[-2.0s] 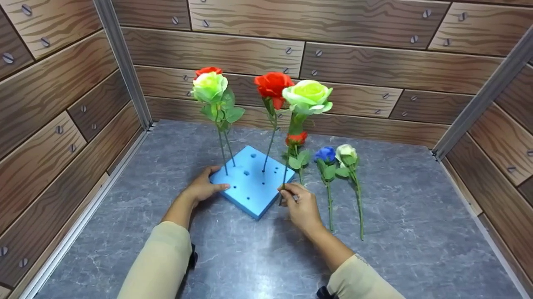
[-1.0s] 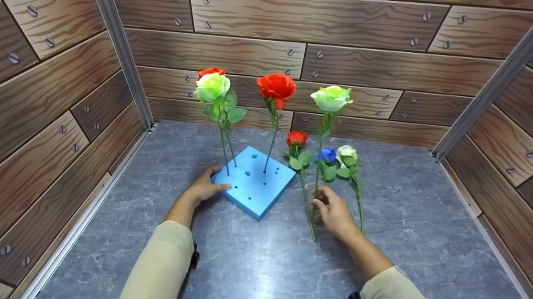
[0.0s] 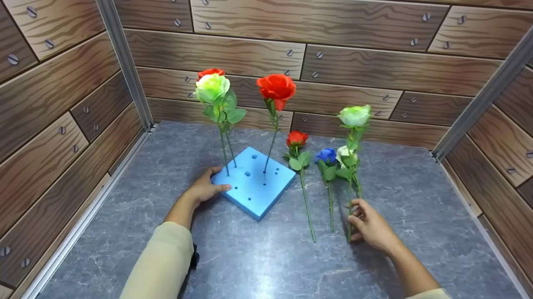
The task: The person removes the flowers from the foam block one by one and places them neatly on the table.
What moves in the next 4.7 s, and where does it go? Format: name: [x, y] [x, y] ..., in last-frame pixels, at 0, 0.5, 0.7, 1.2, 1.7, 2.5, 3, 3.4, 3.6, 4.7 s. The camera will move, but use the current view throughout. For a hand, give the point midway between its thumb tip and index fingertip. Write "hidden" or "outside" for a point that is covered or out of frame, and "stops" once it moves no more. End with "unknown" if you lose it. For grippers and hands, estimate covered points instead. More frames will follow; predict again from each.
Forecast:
pale green rose: [352, 154] [363, 165] [370, 168] [379, 182] [373, 189] stops
right hand: [352, 215] [369, 220] [376, 222] [388, 226] [389, 226] [385, 213] [350, 185] [314, 165] [301, 163] [271, 170]

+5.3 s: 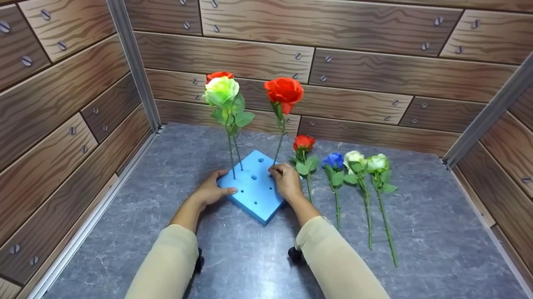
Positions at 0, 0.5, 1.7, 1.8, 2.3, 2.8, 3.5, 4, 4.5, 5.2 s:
large red rose: [283, 124] [288, 118] [314, 105] [311, 102] [319, 106] [328, 110] [349, 128] [347, 144] [357, 156] [383, 172]
right hand: [277, 173] [279, 171] [291, 163] [293, 163] [305, 166] [316, 174] [338, 185] [349, 202] [367, 213] [396, 231]

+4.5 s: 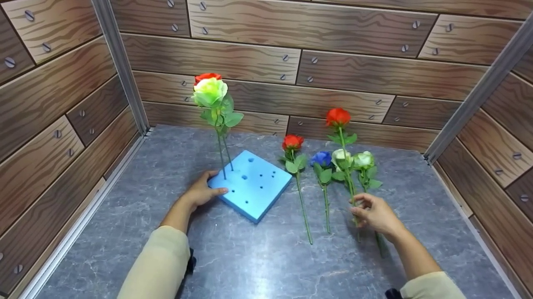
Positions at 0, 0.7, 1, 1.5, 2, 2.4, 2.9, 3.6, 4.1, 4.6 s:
large red rose: [344, 153] [368, 168] [385, 176] [400, 191] [394, 196] stops
right hand: [355, 208] [383, 224] [397, 230] [413, 240] [411, 242] [410, 241] [404, 228] [338, 202] [275, 185] [245, 177]

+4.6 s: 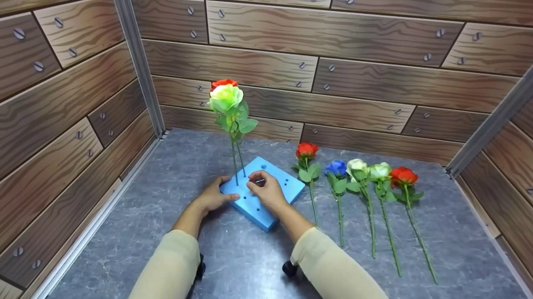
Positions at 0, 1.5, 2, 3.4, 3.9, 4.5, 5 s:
right hand: [257, 184] [242, 182] [243, 181] [243, 180] stops

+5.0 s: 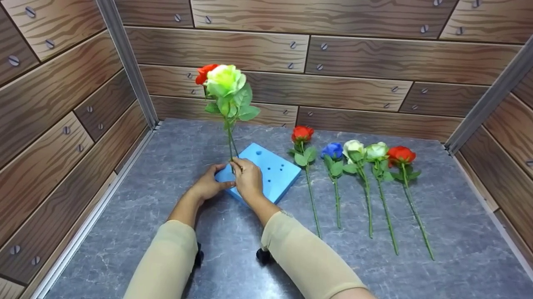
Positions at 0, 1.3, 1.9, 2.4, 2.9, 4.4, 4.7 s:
pale green rose with leaves: [227, 115] [247, 99] [240, 94] [250, 100] [255, 107] [315, 138] [326, 147]
right hand: [239, 164] [242, 162] [245, 162] [256, 167] [264, 174] [335, 201] [351, 208]

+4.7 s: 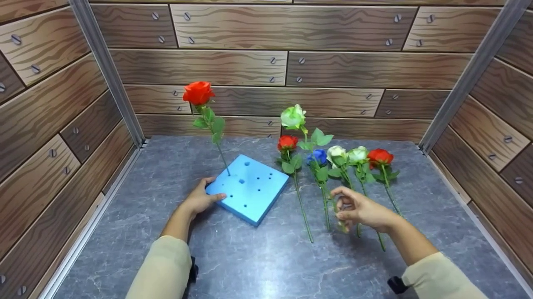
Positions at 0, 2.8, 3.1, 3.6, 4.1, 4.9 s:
pale green rose with leaves: [311, 154] [414, 192] stops
right hand: [338, 209] [432, 231] [436, 230] [434, 234] [433, 228] [390, 195]

